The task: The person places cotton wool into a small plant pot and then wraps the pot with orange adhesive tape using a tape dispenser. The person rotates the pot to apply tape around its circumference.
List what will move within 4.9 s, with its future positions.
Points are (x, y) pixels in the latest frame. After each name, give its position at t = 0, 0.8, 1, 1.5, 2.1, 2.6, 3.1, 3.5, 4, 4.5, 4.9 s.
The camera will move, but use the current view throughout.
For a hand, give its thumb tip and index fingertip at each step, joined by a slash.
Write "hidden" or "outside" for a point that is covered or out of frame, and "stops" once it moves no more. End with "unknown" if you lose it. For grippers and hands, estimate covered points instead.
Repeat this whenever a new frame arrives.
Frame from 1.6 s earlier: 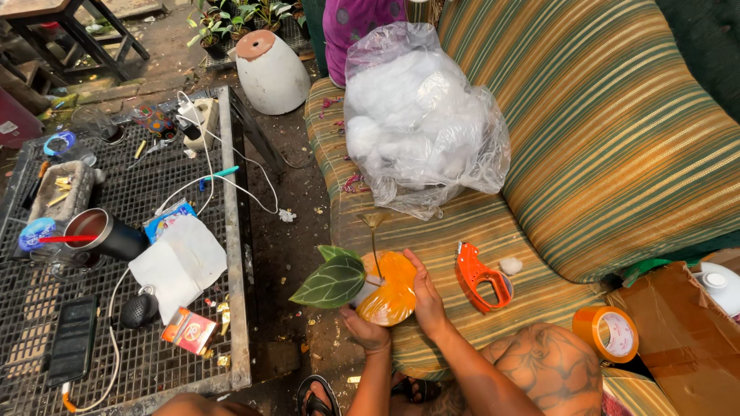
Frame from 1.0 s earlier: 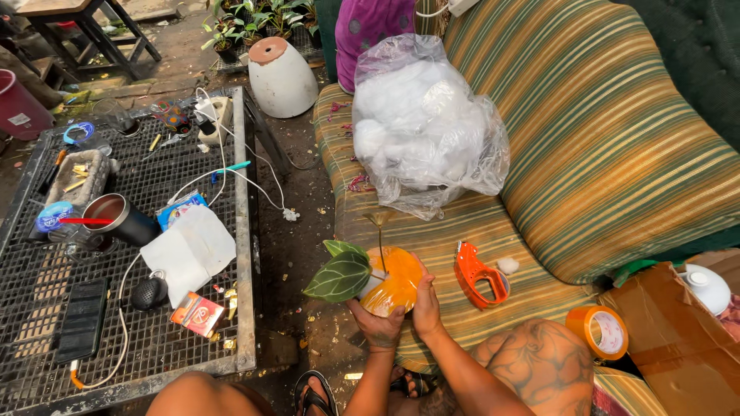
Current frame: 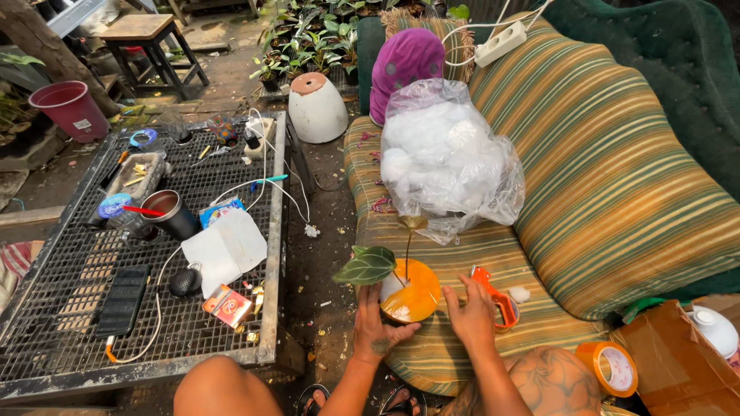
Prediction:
orange tape dispenser: (497, 300) (474, 296) (457, 349) (430, 388) (437, 376) (414, 371) (437, 340) (438, 327) (441, 325) (444, 331) (444, 334)
left hand: (420, 324)/(383, 279) (382, 337)/(377, 319) (392, 359)/(382, 326) (384, 383)/(389, 367) (387, 372)/(390, 365) (381, 333)/(384, 339) (348, 261)/(351, 265) (359, 255)/(363, 257) (364, 255)/(367, 259) (364, 258)/(368, 262) (362, 272)/(369, 270)
right hand: (449, 289)/(466, 276) (488, 326)/(492, 307) (478, 379)/(477, 347) outside/(452, 382) (466, 409)/(460, 369) (424, 401)/(425, 347) (445, 371)/(443, 318) (448, 354)/(449, 302) (449, 354)/(449, 300) (453, 358)/(454, 309) (451, 358)/(453, 316)

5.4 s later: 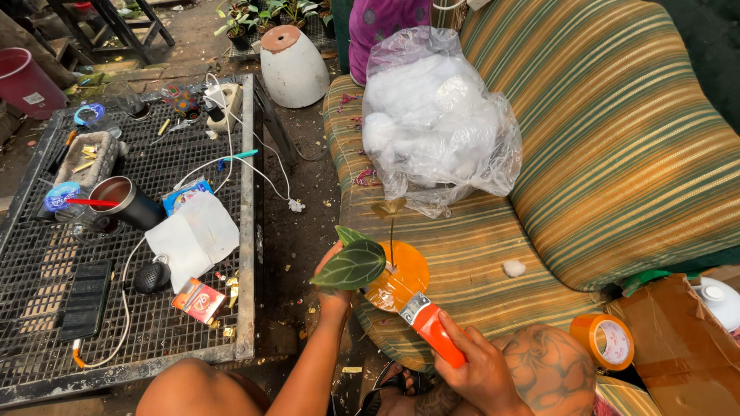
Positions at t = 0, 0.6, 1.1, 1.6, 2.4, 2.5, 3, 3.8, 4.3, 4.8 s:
orange tape dispenser: (434, 329) (435, 330) (435, 326) (434, 326) (453, 364) (450, 359) (432, 328) (466, 306) (462, 356) (426, 381)
left hand: (352, 265)/(360, 260) (379, 286)/(365, 267) (401, 317)/(389, 285) (396, 309)/(402, 285) (387, 310)/(396, 288) (387, 312)/(397, 289) (409, 313)/(397, 290) (416, 305)/(398, 290) (379, 328)/(407, 335) (375, 350)/(388, 349)
right hand: (438, 354)/(443, 312) (440, 353)/(445, 310) (440, 351)/(445, 308) (437, 350)/(444, 308) (456, 390)/(460, 339) (455, 389)/(456, 338) (440, 351)/(438, 304) (460, 324)/(480, 286) (473, 390)/(480, 338) (454, 400)/(437, 369)

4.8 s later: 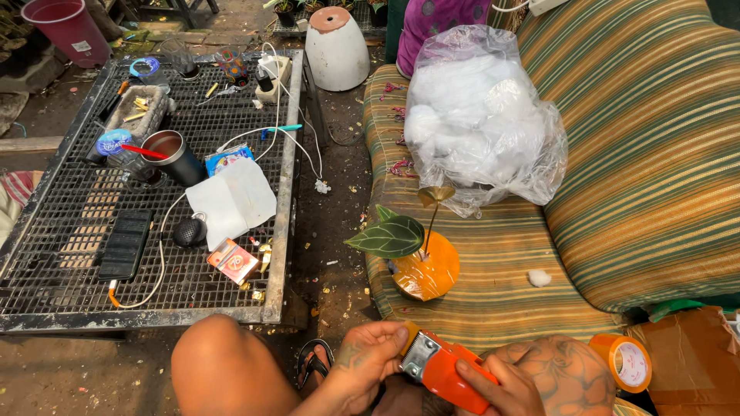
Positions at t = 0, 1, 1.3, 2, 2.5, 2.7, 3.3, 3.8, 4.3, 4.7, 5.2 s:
orange tape dispenser: (447, 371) (439, 321) (440, 321) (441, 321) (442, 322) (440, 320) (446, 324) (442, 324) (464, 354) (456, 338) (513, 280)
left hand: (404, 331)/(415, 333) (372, 239)/(374, 244) (370, 241)/(371, 245) (386, 254)/(388, 254) (397, 253)/(393, 242) (399, 261)/(399, 250) (391, 282)/(395, 258) (408, 311)/(421, 282) (410, 308)/(413, 277) (441, 302)/(418, 277) (431, 303)/(415, 271)
right hand: (473, 394)/(462, 361) (450, 348)/(452, 303) (450, 348)/(451, 303) (450, 350)/(454, 305) (447, 346)/(451, 307) (448, 347)/(454, 306) (449, 348)/(457, 309) (452, 354)/(455, 312) (472, 389)/(476, 338) (464, 365)/(466, 316) (496, 306)/(500, 268)

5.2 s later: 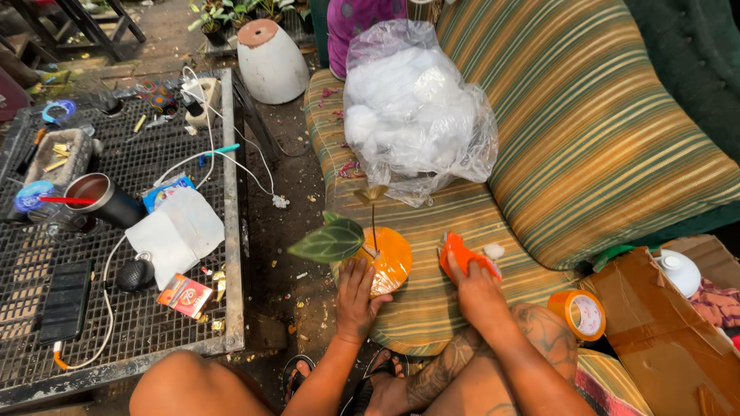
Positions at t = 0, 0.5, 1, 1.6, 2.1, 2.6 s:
left hand: (392, 297)/(370, 268) (367, 291)/(353, 267) (359, 280)/(335, 265) (354, 276)/(342, 252) (364, 272)/(345, 248) (383, 276)/(364, 251)
right hand: (455, 287)/(451, 251) (412, 239)/(408, 223) (415, 248)/(408, 232) (415, 237)/(399, 229) (390, 262)/(386, 236) (383, 271)/(383, 252)

